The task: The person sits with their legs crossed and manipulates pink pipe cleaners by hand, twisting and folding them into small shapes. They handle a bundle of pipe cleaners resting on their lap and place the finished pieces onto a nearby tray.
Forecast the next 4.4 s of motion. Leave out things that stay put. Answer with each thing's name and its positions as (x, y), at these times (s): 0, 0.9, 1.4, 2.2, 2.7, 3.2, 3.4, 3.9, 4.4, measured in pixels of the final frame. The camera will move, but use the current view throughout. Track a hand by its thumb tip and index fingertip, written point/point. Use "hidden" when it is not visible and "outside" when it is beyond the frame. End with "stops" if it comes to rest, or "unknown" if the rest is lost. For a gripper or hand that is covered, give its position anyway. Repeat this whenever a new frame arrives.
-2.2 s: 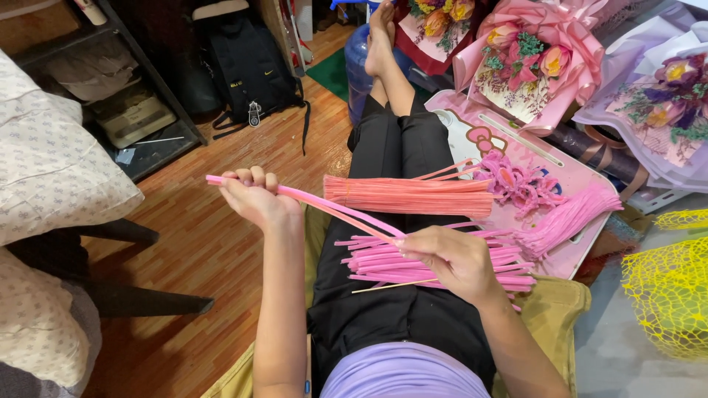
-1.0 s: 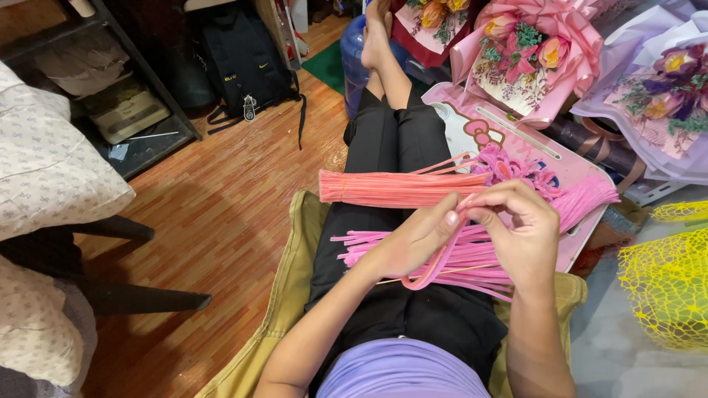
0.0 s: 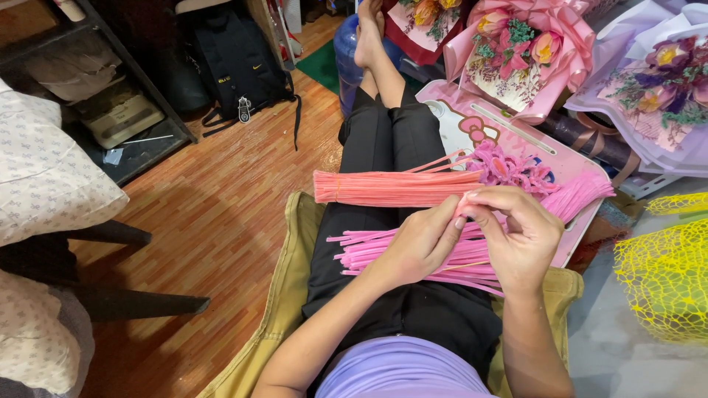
pink and coral pipe cleaner pair: (465, 208) (461, 211) (460, 213) (346, 204) (361, 206) stops
left hand: (462, 220)/(460, 226) (462, 220)/(463, 227) (463, 221)/(460, 229) (285, 174)/(311, 176) (296, 164)/(322, 172) (295, 171)/(321, 180) (293, 173)/(318, 182) (289, 170)/(312, 179) (294, 173)/(315, 179)
right hand: (462, 203)/(469, 198) (460, 205)/(465, 204) (457, 209)/(463, 206) (377, 238)/(376, 234) (390, 228)/(390, 228) (397, 230)/(399, 224) (403, 225)/(411, 207) (383, 234)/(388, 236) (394, 225)/(405, 233)

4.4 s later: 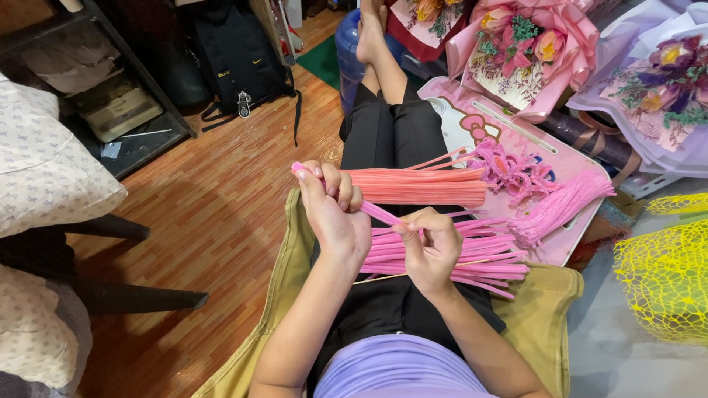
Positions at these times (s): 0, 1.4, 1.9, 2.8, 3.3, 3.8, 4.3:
pink and coral pipe cleaner pair: (363, 207) (400, 218) (400, 212) (418, 210) (434, 198) (426, 194) (433, 200)
left hand: (295, 169)/(317, 176) (403, 166)/(415, 181) (403, 167)/(410, 178) (429, 172)/(443, 178) (454, 215)/(452, 188) (445, 206)/(437, 196) (435, 203)/(436, 195)
right hand: (395, 222)/(407, 231) (405, 219)/(397, 224) (402, 217)/(393, 218) (412, 205)/(412, 209) (424, 211)/(424, 202) (425, 201)/(424, 201) (431, 203)/(430, 212)

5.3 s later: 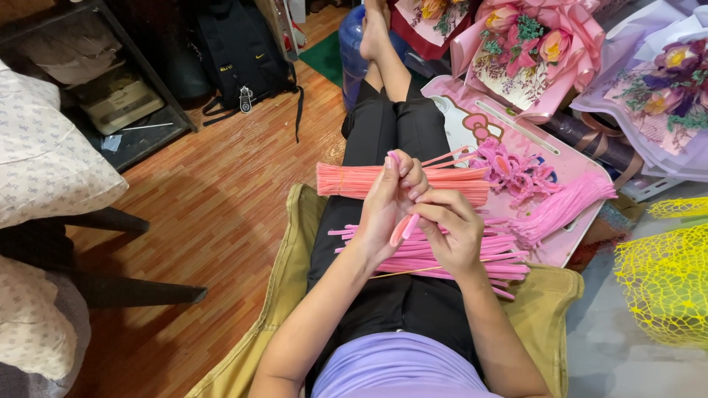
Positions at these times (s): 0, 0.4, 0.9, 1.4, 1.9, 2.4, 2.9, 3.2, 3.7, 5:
pink and coral pipe cleaner pair: (404, 221) (397, 226) (409, 191) (413, 186) (415, 188) (409, 191) (365, 166) (360, 166) (406, 196) (412, 191)
left hand: (386, 155)/(400, 174) (387, 157)/(401, 176) (375, 167)/(415, 181) (417, 195)/(429, 190) (417, 194)/(429, 202) (379, 173)/(399, 191) (352, 160)/(374, 179) (347, 165)/(369, 184) (382, 170)/(405, 192) (411, 187)/(429, 210)
right hand: (415, 216)/(411, 209) (404, 225)/(404, 217) (413, 200)/(416, 206) (423, 198)/(420, 206) (423, 199)/(422, 208) (418, 201)/(430, 194) (432, 201)/(429, 191) (428, 206)/(421, 202) (414, 214)/(413, 204) (431, 200)/(433, 222)

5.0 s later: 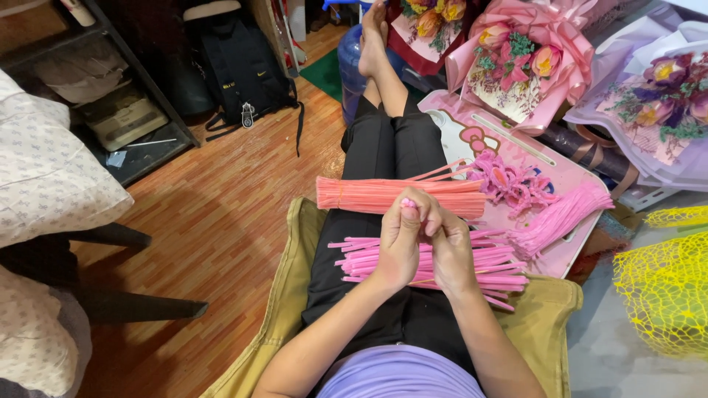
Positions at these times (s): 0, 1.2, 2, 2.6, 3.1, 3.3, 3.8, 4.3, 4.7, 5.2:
pink and coral pipe cleaner pair: (409, 205) (400, 194) (423, 194) (434, 197) (450, 204) (447, 204) (454, 202) (453, 200) (446, 201) (424, 191)
left hand: (408, 201)/(426, 223) (396, 187)/(414, 210) (434, 201)/(449, 202) (445, 210)/(446, 199) (445, 219)/(450, 203) (438, 217)/(453, 199) (454, 212)/(461, 194) (447, 210)/(452, 199) (449, 207)/(457, 194) (429, 194)/(430, 191)
right hand: (429, 213)/(431, 234) (422, 214)/(417, 226) (444, 206)/(423, 215) (456, 204)/(467, 187) (451, 205)/(458, 200) (441, 209)/(452, 197) (456, 205)/(460, 199) (453, 199)/(452, 192) (455, 202)/(455, 198) (436, 208)/(435, 208)

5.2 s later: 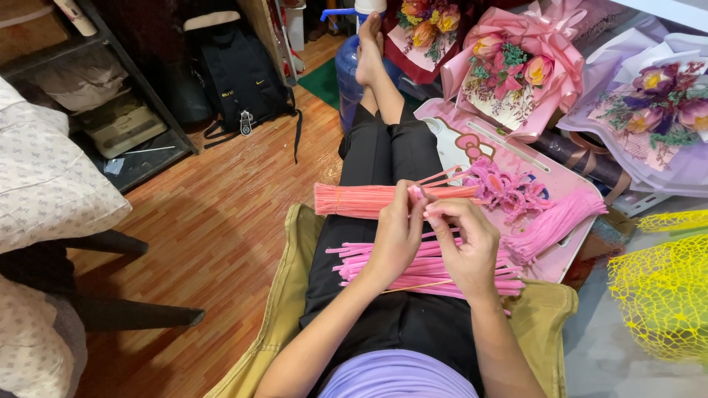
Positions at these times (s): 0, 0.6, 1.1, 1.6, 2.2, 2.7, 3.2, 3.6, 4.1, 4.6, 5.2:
pink and coral pipe cleaner pair: (419, 196) (417, 196) (425, 195) (426, 199) (418, 201) (415, 201) (414, 201) (375, 180) (366, 177) (398, 194) (429, 218)
single pink pipe cleaner: hidden hidden hidden hidden hidden hidden hidden hidden hidden (391, 260) (442, 196)
left hand: (424, 199)/(425, 197) (425, 196)/(421, 187) (433, 201)/(428, 191) (426, 195)/(431, 192) (429, 195)/(436, 187) (429, 199)/(430, 194) (431, 203)/(431, 198) (394, 178)/(393, 172) (380, 170)/(378, 169) (405, 184)/(404, 185) (432, 207)/(435, 211)
right hand: (431, 212)/(429, 212) (427, 221)/(422, 227) (446, 201)/(443, 205) (435, 219)/(434, 217) (441, 200)/(439, 197) (430, 205)/(434, 196) (435, 204)/(435, 200) (426, 226)/(421, 222) (419, 241)/(419, 239) (404, 255)/(403, 254) (440, 211)/(445, 213)

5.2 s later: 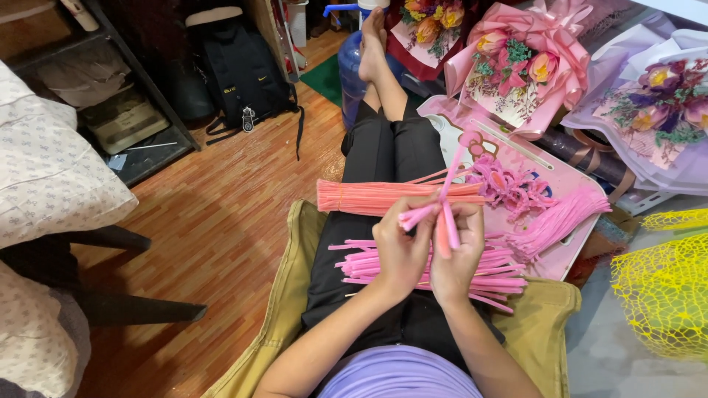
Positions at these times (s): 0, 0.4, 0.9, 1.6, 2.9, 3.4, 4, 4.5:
pink and coral pipe cleaner pair: (431, 217) (415, 199) (340, 170) (400, 190) (402, 187) (424, 201) (428, 207) (430, 208)
single pink pipe cleaner: (445, 195) (436, 198) (364, 162) (428, 215) (426, 211) (433, 222) (439, 223) (441, 222)
left hand: (435, 206)/(437, 209) (438, 201)/(431, 196) (364, 166)/(356, 157) (425, 204)/(426, 189) (414, 193)/(421, 188) (433, 214)/(434, 213) (435, 219)/(428, 222) (440, 223)/(435, 220)
right hand: (442, 210)/(447, 212) (437, 209)/(450, 209) (390, 267)/(395, 218) (519, 196)/(523, 187) (513, 192)/(511, 184) (522, 199)/(507, 183) (512, 194)/(498, 175) (520, 194)/(497, 198)

